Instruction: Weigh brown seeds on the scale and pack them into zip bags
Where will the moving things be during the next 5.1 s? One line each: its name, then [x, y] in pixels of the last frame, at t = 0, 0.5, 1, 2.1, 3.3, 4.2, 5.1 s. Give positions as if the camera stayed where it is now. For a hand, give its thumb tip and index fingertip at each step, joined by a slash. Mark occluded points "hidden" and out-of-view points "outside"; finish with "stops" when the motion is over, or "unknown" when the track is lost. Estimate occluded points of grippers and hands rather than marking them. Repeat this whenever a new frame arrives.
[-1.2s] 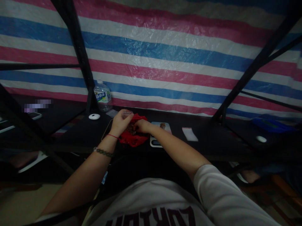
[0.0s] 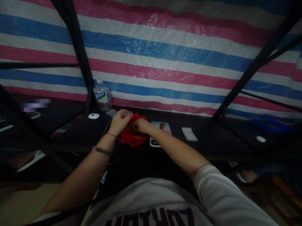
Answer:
small clear zip bag: [126, 116] [126, 115] [129, 117] [127, 116] [127, 116] [126, 117] [135, 121]
pinch of brown seeds: [134, 127] [153, 118] [162, 123] [163, 123] hidden hidden hidden
left hand: [132, 114]/[130, 113] [132, 114]/[129, 114] [134, 116]/[131, 115] [132, 115]/[130, 114] [132, 114]/[130, 114] [132, 115]/[130, 115] [141, 119]/[139, 117]
right hand: [136, 129]/[134, 129] [152, 119]/[150, 119] [161, 124]/[160, 125] [163, 122]/[161, 122] [152, 118]/[150, 117] [161, 119]/[160, 117] [163, 112]/[157, 107]

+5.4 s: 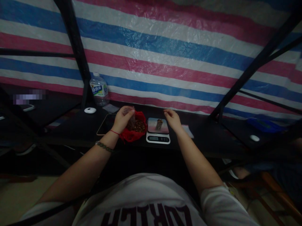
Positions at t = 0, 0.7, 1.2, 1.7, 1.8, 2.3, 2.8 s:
pinch of brown seeds: hidden [137, 123] [148, 116] [161, 119] [161, 119] [161, 118] [163, 119]
right hand: [164, 113]/[162, 111] [140, 126]/[138, 127] [148, 117]/[146, 116] [163, 120]/[159, 120] [163, 120]/[160, 120] [162, 117]/[160, 116] [163, 119]/[162, 117]

